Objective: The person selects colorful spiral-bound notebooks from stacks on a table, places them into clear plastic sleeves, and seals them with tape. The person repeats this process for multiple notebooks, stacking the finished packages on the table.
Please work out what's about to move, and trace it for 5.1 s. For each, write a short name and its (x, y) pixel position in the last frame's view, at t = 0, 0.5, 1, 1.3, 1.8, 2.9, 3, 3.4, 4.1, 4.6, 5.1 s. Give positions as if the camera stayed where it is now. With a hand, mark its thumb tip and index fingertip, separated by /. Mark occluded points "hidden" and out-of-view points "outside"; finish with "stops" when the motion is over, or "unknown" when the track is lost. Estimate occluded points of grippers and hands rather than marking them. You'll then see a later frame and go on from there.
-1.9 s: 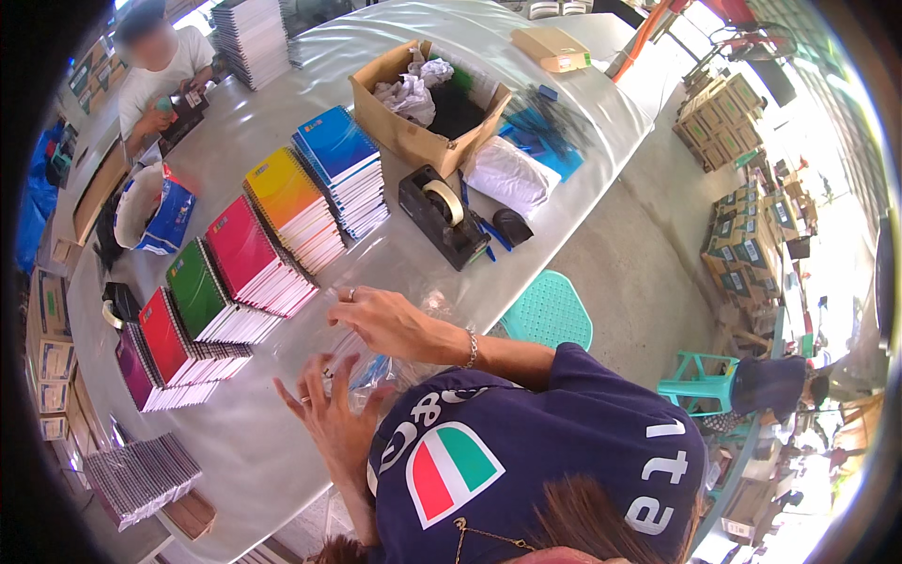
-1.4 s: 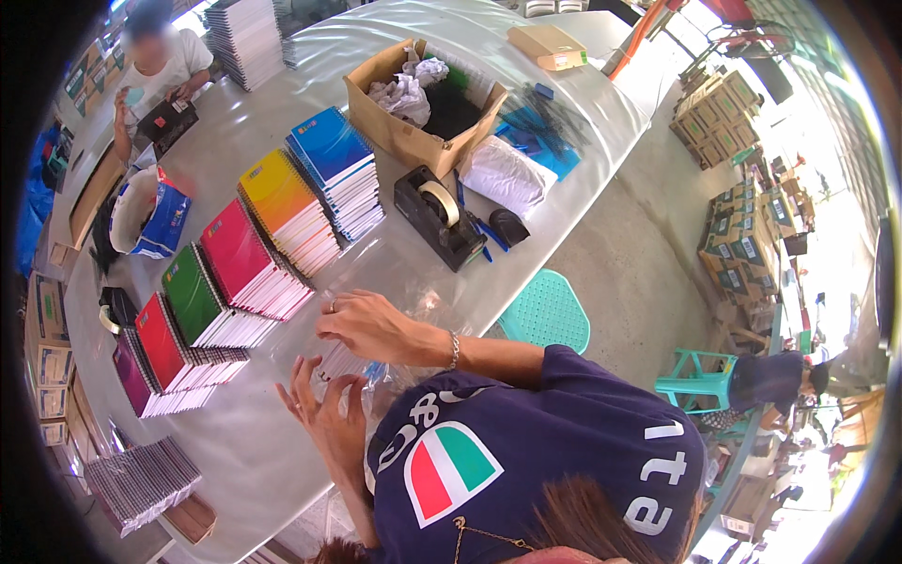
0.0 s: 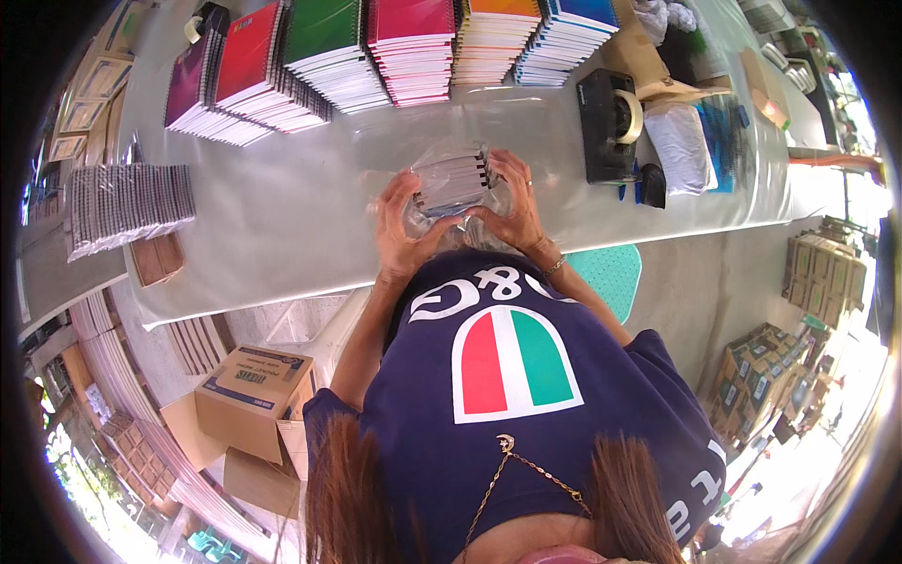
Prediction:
left hand: (457, 217)/(408, 175) (459, 216)/(421, 161) (463, 220)/(422, 156) (454, 215)/(424, 156) (458, 216)/(397, 165) (453, 220)/(454, 186) (452, 219)/(446, 181) (444, 214)/(440, 198) (445, 178)/(433, 150) (447, 171)/(449, 152) (445, 172)/(446, 161)
right hand: (469, 209)/(491, 155) (468, 214)/(485, 142) (481, 208)/(474, 153) (486, 206)/(472, 160) (485, 219)/(514, 149) (474, 209)/(469, 174) (476, 211)/(480, 168) (475, 218)/(478, 177) (468, 184)/(475, 134) (459, 173)/(455, 152) (461, 168)/(455, 154)

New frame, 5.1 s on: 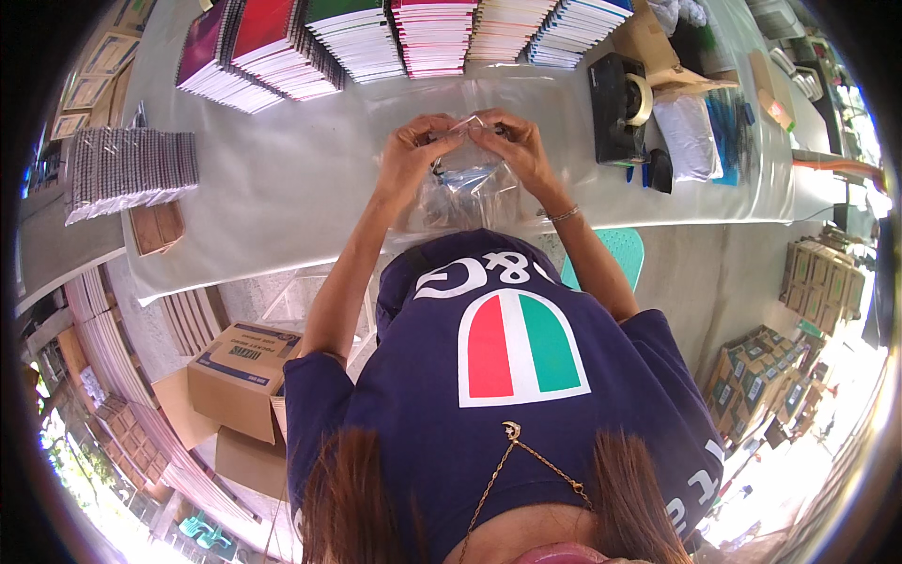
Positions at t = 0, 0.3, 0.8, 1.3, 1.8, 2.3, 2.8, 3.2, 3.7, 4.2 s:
strip of clear tape: hidden hidden hidden hidden (632, 134) (637, 168) (515, 160) (485, 158) (485, 162) (481, 166)
left hand: (457, 141)/(459, 131) (457, 143)/(462, 129) (455, 163)/(464, 148) (458, 171)/(464, 161) (453, 164)/(458, 159) (461, 165)/(466, 158) (469, 166)/(474, 163) (475, 166)/(477, 163) (467, 174)/(495, 142) (477, 184)/(497, 136)
right hand: (474, 138)/(468, 124) (477, 141)/(468, 126) (477, 168)/(470, 145) (614, 147)/(626, 134) (635, 138)/(630, 139) (633, 182)/(631, 185) (518, 167)/(512, 177) (489, 159)/(488, 173) (489, 163)/(490, 180) (486, 167)/(508, 180)

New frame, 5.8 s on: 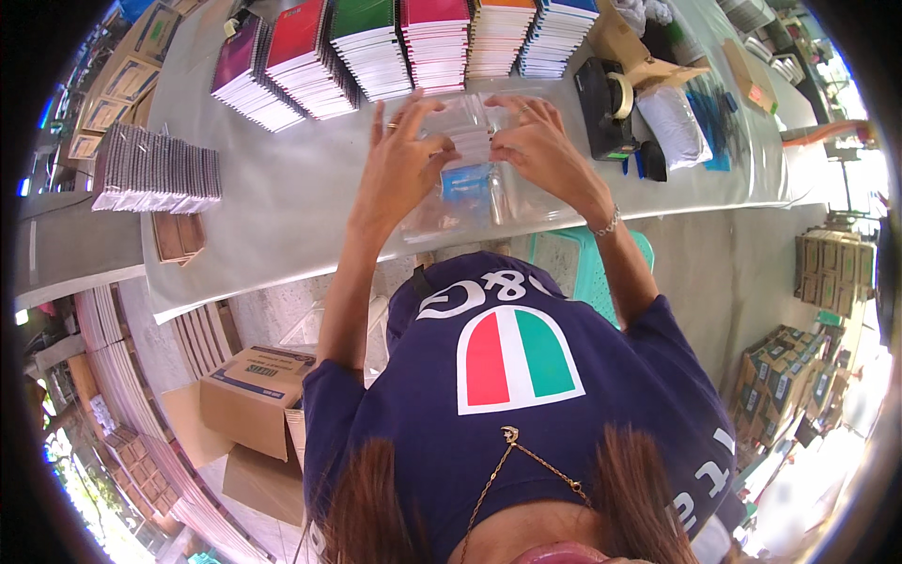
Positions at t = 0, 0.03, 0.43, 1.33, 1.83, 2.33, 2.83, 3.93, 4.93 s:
left hand: (444, 154)/(444, 143) (441, 147)/(441, 135) (414, 110)/(433, 81) (455, 175)/(438, 145) (455, 178)/(440, 153) (457, 174)/(455, 158) (455, 156)/(447, 139) (437, 127)/(437, 109) (440, 140)/(438, 128)
right hand: (498, 152)/(493, 131) (499, 146)/(493, 123) (492, 97)/(478, 79) (481, 186)/(489, 136) (487, 192)/(490, 143) (475, 173)/(472, 152) (469, 148)/(466, 118) (438, 138)/(430, 129) (444, 138)/(434, 130)

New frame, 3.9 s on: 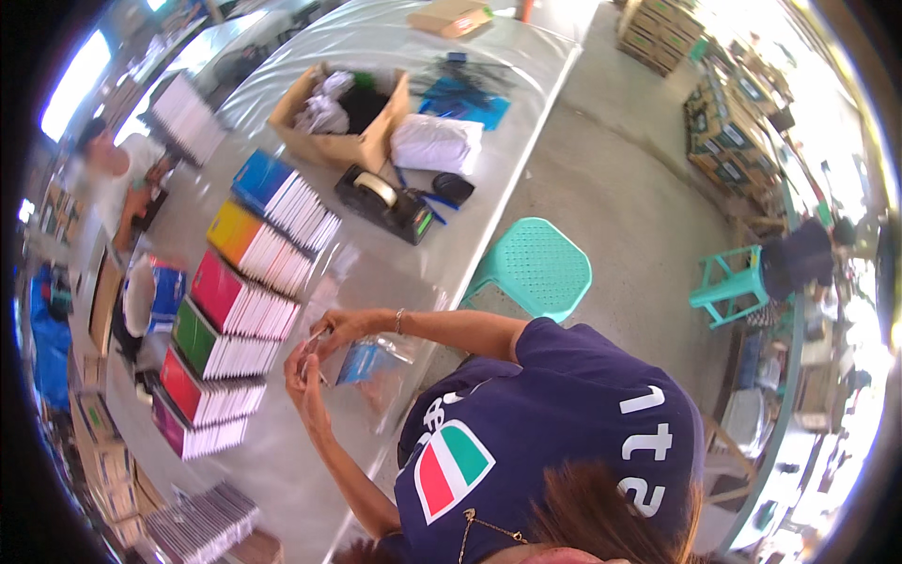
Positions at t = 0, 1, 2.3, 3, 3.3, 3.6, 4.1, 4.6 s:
strip of clear tape: hidden hidden hidden hidden hidden hidden (415, 193) (436, 211)
left hand: (312, 358)/(301, 343) (323, 362)/(316, 352) (339, 366)/(326, 354) (347, 369)/(343, 364) (357, 376)/(352, 368) (355, 379)/(355, 370) stops
right hand: (321, 360)/(313, 357) (322, 359)/(313, 359) (343, 353)/(332, 350) (363, 359)/(338, 354) (362, 357)/(350, 360) (378, 298)/(365, 290) (414, 195)/(424, 199) (440, 204)/(441, 210)

